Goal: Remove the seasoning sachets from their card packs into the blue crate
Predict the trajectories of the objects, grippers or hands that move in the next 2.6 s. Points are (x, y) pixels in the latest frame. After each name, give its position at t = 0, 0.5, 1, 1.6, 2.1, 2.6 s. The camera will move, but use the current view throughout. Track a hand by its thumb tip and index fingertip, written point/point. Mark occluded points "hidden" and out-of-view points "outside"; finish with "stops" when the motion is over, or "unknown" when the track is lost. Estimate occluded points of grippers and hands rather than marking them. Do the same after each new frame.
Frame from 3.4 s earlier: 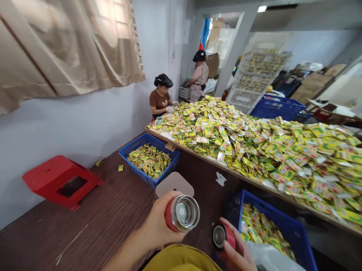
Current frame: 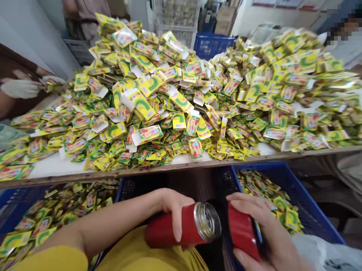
red thermos bottle: (181, 227) (175, 242) (162, 251) (164, 239) (168, 244) hidden
red and black thermos lid: (245, 230) (202, 260) outside (204, 266) outside outside
left hand: (174, 247)/(196, 244) outside/(188, 250) outside/(184, 251) (179, 260)/(185, 241) (180, 269)/(187, 248) unknown
right hand: (234, 247)/(231, 208) (188, 270)/(199, 234) outside/(198, 250) outside/(202, 239) outside/(201, 248) outside/(198, 246)

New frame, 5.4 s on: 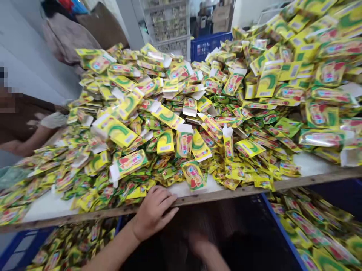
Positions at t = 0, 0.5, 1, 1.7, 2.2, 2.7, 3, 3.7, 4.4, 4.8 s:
small bunch of green-yellow sachets: hidden hidden hidden (162, 177) (121, 196) (135, 215) (162, 221) (245, 198) (156, 224) hidden
yellow-green card pack: (194, 175) (194, 175) (194, 175) (194, 175) (194, 175) (194, 175) (194, 175) (205, 186) (159, 249) (145, 268)
left hand: (173, 210)/(179, 200) (131, 213)/(131, 211) (128, 218)/(130, 205) (117, 205)/(125, 197) (111, 211)/(112, 207) (127, 218)/(126, 206) (160, 224)/(160, 223) (194, 191)/(206, 185) (154, 259)/(157, 236) (145, 270)/(152, 252)

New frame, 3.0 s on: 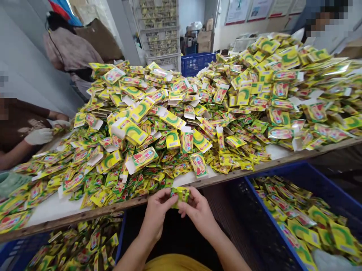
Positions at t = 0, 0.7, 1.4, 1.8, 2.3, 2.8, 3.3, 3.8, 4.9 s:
small bunch of green-yellow sachets: (180, 196) (238, 171) (176, 197) hidden hidden hidden hidden hidden hidden
yellow-green card pack: (199, 166) (208, 171) (177, 221) (167, 237) (166, 246) (164, 241) (165, 248) hidden hidden
left hand: (179, 196)/(178, 198) (202, 172)/(210, 166) (178, 221)/(176, 209) (171, 232)/(172, 223) (163, 224)/(167, 221) (160, 216)/(163, 213) (165, 237)/(168, 231) unknown
right hand: (178, 200)/(178, 197) (235, 175)/(235, 172) (175, 198)/(178, 198) (162, 235)/(160, 230) (162, 222)/(165, 221) (158, 217)/(160, 217) (168, 232)/(165, 234) (147, 186)/(148, 189) (164, 184)/(169, 172)

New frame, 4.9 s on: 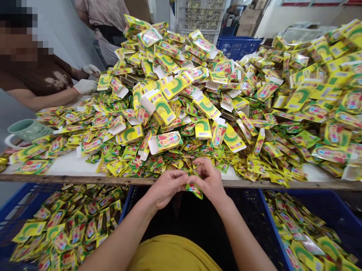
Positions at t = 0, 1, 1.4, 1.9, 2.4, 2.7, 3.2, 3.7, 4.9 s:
small bunch of green-yellow sachets: (194, 187) (188, 175) (208, 172) (206, 175) (200, 187) (190, 206) (187, 213) hidden hidden
yellow-green card pack: (167, 141) (167, 141) (167, 141) (180, 180) (182, 199) (181, 223) (186, 225) (182, 221) (178, 224)
left hand: (190, 177)/(191, 179) (191, 177)/(191, 174) (174, 160)/(175, 144) (168, 179)/(182, 163) (184, 194)/(180, 178) (186, 217)/(188, 196) (191, 231)/(192, 220) (189, 224)/(191, 211) (181, 204)/(183, 202)
right hand: (188, 175)/(194, 163) (195, 169)/(196, 164) (201, 173)/(202, 170) (203, 174)/(201, 173) (195, 187)/(193, 182) (188, 207)/(181, 206) (189, 207)/(187, 215) (184, 218)/(184, 216) (182, 203)/(180, 204)

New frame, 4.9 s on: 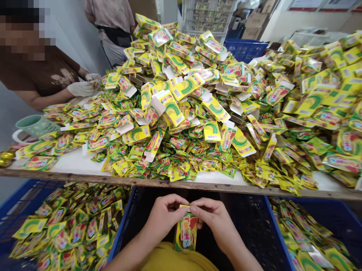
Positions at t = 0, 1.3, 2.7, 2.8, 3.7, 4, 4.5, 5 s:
small bunch of green-yellow sachets: hidden hidden (222, 168) (223, 168) (202, 194) (205, 206) (194, 214) hidden
yellow-green card pack: (154, 143) (154, 143) (154, 143) (154, 143) (182, 195) (180, 204) (188, 240) (184, 237)
right hand: (191, 208)/(188, 209) (213, 167)/(213, 166) (219, 165)/(223, 164) (220, 165)/(221, 165) (200, 187)/(196, 187) (202, 201)/(201, 198) (192, 216)/(189, 219) (189, 225)/(187, 229)

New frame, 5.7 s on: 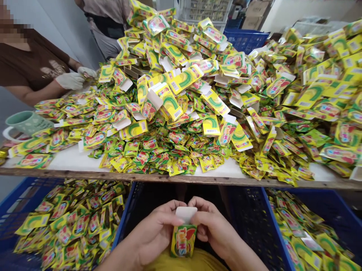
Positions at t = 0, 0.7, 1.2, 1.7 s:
yellow-green card pack: (183, 237) (183, 233) (166, 217) hidden
left hand: (184, 223)/(188, 210) (187, 209)/(187, 209) (166, 202)/(167, 195) (106, 196)/(104, 195)
right hand: (189, 216)/(190, 212) (187, 211)/(189, 211) (200, 188)/(196, 191) (222, 155)/(226, 149)

